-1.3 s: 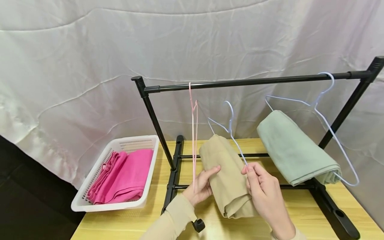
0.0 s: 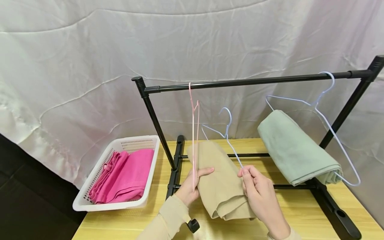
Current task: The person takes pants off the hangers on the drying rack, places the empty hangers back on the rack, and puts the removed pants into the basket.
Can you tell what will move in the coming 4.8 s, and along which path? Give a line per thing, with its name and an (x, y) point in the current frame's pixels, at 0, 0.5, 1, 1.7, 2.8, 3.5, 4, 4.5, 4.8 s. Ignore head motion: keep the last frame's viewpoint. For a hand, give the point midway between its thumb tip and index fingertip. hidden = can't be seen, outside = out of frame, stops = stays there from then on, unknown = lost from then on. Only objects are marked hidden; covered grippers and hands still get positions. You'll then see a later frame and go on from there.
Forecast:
khaki pants: (220, 180) (218, 182) (215, 186) (205, 190) (184, 184) (171, 180) (161, 173) (149, 164) (138, 166)
blue wire hanger: (226, 141) (227, 143) (227, 147) (225, 152) (219, 157) stops
left hand: (213, 168) (210, 165) (205, 168) (193, 174) (169, 171) (157, 164) (145, 158) (132, 155) (123, 152)
right hand: (242, 174) (241, 172) (244, 176) (242, 179) (235, 181) stops

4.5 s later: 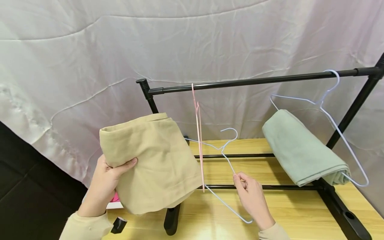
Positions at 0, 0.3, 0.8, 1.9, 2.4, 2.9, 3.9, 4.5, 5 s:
khaki pants: (151, 163) (139, 167) (118, 171) (102, 152) (124, 171) (121, 169) stops
blue wire hanger: (221, 156) (222, 156) (225, 156) (229, 155) (231, 156) (232, 157) (234, 153) (239, 146) (243, 140)
left hand: (137, 155) (128, 152) (115, 151) (110, 131) (118, 154) unknown
right hand: (235, 181) (235, 181) (239, 181) (243, 181) (246, 183) (247, 183) (248, 179) (253, 173) (255, 169)

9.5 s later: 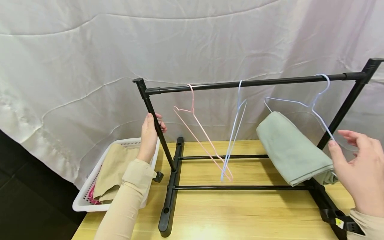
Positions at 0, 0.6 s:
right hand: (338, 138) (331, 144)

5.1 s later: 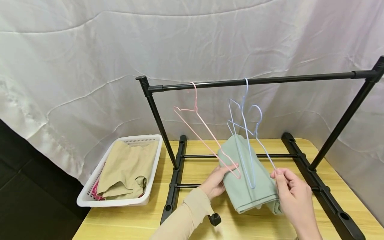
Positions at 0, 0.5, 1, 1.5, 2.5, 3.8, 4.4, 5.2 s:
mint green pants: (247, 175) (244, 177) (242, 178) (240, 179) (238, 178) (226, 182) (214, 179) (204, 175)
blue wire hanger: (256, 140) (253, 141) (251, 142) (249, 143) (247, 144) (249, 150) (246, 153) (242, 157)
left hand: (237, 164) (235, 166) (233, 165) (231, 164) (230, 160) (216, 161) (203, 162) (191, 160)
right hand: (274, 172) (273, 174) (272, 175) (270, 176) (267, 175) (265, 176) (263, 178) (260, 181)

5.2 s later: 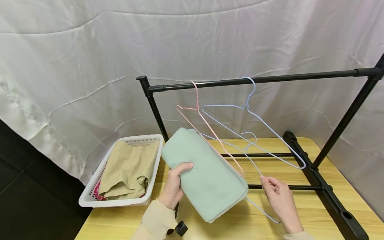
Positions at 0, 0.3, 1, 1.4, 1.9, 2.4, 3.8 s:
mint green pants: (205, 175) (199, 173) (192, 170) (188, 169) (183, 167) (179, 165) (160, 170)
blue wire hanger: (244, 156) (241, 157) (236, 158) (234, 158) (231, 157) (232, 157) (233, 160)
left hand: (193, 160) (187, 157) (181, 153) (176, 152) (171, 152) (164, 150) (141, 152)
right hand: (262, 181) (259, 182) (254, 183) (253, 183) (251, 185) (253, 183) (256, 188)

